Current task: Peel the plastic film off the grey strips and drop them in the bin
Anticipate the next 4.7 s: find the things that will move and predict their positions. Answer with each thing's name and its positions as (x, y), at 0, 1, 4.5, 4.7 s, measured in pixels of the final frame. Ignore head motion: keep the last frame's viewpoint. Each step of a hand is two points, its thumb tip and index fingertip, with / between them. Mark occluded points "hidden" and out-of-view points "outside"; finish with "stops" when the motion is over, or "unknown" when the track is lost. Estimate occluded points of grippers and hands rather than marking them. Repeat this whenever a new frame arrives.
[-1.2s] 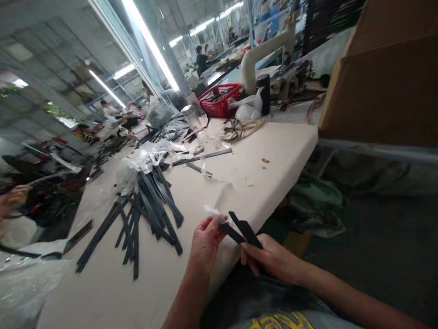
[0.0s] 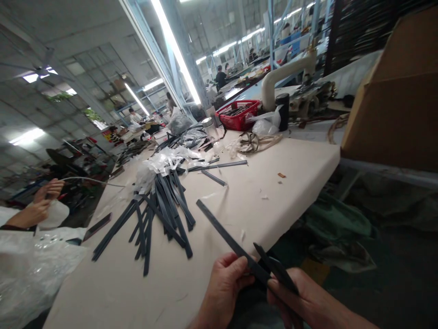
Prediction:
dark grey strip: (231, 242) (233, 252) (225, 260) (213, 257)
dark grey strip: (270, 262) (256, 254) hidden (288, 251)
dark grey strip: (283, 275) (266, 264) hidden (297, 260)
clear plastic film sleeve: (218, 224) (198, 214) (220, 254) (211, 252)
left hand: (248, 255)/(251, 256) (212, 232)/(214, 230) (192, 200)/(197, 197) (199, 197)/(197, 192)
right hand: (266, 276)/(273, 305) (248, 269)/(250, 292) unknown

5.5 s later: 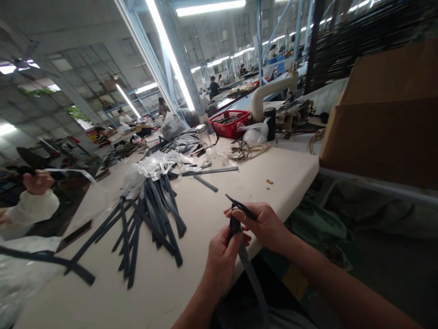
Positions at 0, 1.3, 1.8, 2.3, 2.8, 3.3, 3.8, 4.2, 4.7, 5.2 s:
dark grey strip: (249, 271) outside outside hidden hidden hidden hidden hidden hidden hidden
dark grey strip: (241, 207) (140, 308) (202, 263) (248, 213) (252, 200) (252, 199) (231, 213) (231, 212) (241, 214) (239, 240)
dark grey strip: (250, 214) (148, 310) (206, 263) (251, 215) (255, 201) (255, 201) (234, 215) (235, 214) (244, 217) (243, 245)
clear plastic film sleeve: (252, 277) outside hidden hidden hidden hidden hidden hidden hidden hidden
clear plastic film sleeve: hidden hidden hidden hidden (179, 173) (184, 174) (203, 195) (207, 191) (212, 197) (210, 198)
right hand: (232, 211)/(228, 219) outside (195, 283)/(198, 287) (234, 203)/(232, 206) (244, 199)/(240, 204) (244, 199)/(239, 203) (219, 212)/(223, 225) (221, 217)/(222, 224) (233, 216)/(233, 237) (232, 244)/(239, 274)

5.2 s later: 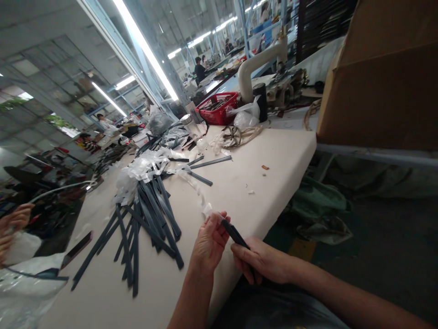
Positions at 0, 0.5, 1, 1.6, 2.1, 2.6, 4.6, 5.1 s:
dark grey strip: (236, 237) (235, 235) (239, 245) (230, 235) (232, 237) (226, 242) (226, 269) (240, 251)
dark grey strip: (241, 241) (247, 241) (278, 258) (271, 258) (267, 258) (275, 266) hidden (287, 188)
clear plastic film sleeve: (201, 196) (203, 202) (203, 199) (199, 199) (206, 208) (203, 215) (218, 260) (274, 259)
left hand: (217, 213)/(217, 215) (224, 220)/(223, 222) (223, 228)/(222, 228) (237, 239)/(239, 240) (245, 250)/(249, 251) (237, 245)/(241, 246) (179, 198)/(182, 190) (242, 250)/(250, 247)
right hand: (229, 244)/(240, 271) (250, 248)/(245, 263) (264, 260)/(269, 276) (263, 265)/(271, 282) (259, 268)/(268, 285) (261, 271)/(270, 290) unknown

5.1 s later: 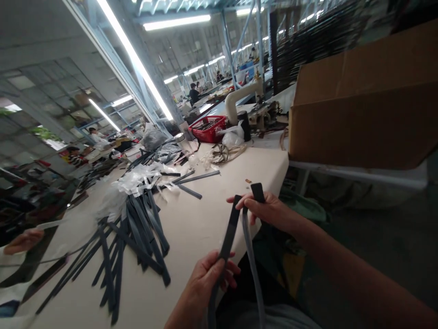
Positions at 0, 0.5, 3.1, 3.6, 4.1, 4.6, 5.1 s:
dark grey strip: (259, 196) (259, 204) hidden hidden hidden (213, 243) (226, 226)
clear plastic film sleeve: hidden hidden (163, 188) (174, 187) (165, 218) (171, 235) (184, 213)
left hand: (225, 257)/(234, 255) (229, 251)/(238, 250) (106, 263)/(111, 260) (178, 190)/(178, 189) (166, 218)/(165, 211) (188, 241)/(182, 226) (192, 262)/(197, 255)

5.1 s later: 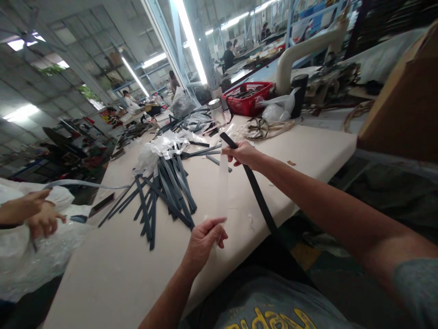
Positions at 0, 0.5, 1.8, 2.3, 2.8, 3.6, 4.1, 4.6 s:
dark grey strip: (261, 203) (258, 199) (251, 219) (252, 217) (254, 217) (257, 234) (251, 231) (247, 226)
clear plastic film sleeve: (224, 181) (215, 171) (216, 201) (218, 198) (227, 198) (227, 199) (230, 195) (229, 190)
left hand: (224, 226)/(226, 222) (220, 239)/(223, 241) (220, 239)/(226, 240) (226, 220)/(222, 214) (242, 226)/(240, 232) (239, 212)/(237, 217) (243, 216)/(240, 221) (248, 225)/(248, 229)
right hand: (220, 151)/(222, 154) (215, 133)/(214, 137) (213, 193)/(212, 196) (212, 190)/(212, 193) (217, 184)/(217, 189) (245, 235)/(250, 256) (243, 237)/(245, 253) (269, 253)/(272, 274)

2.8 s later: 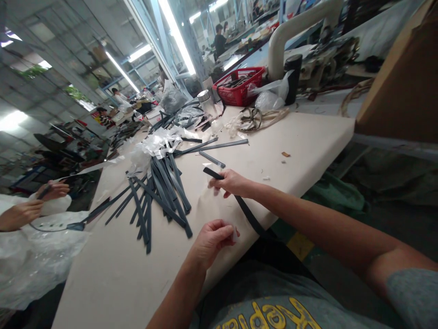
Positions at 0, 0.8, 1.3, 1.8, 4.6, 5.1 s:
dark grey strip: (248, 214) (251, 232) (245, 230) (239, 226) (230, 217) (221, 213)
clear plastic film sleeve: (216, 199) (212, 202) (215, 196) (215, 191) (211, 199) (207, 201)
left hand: (234, 226)/(234, 231) (231, 212)/(230, 216) (235, 216)/(234, 220) (240, 225)/(241, 228) (252, 235)/(257, 235) (226, 216)/(234, 207)
right hand: (209, 182)/(209, 188) (238, 235)/(244, 255) (235, 238)/(239, 254) (261, 254)/(266, 274) unknown

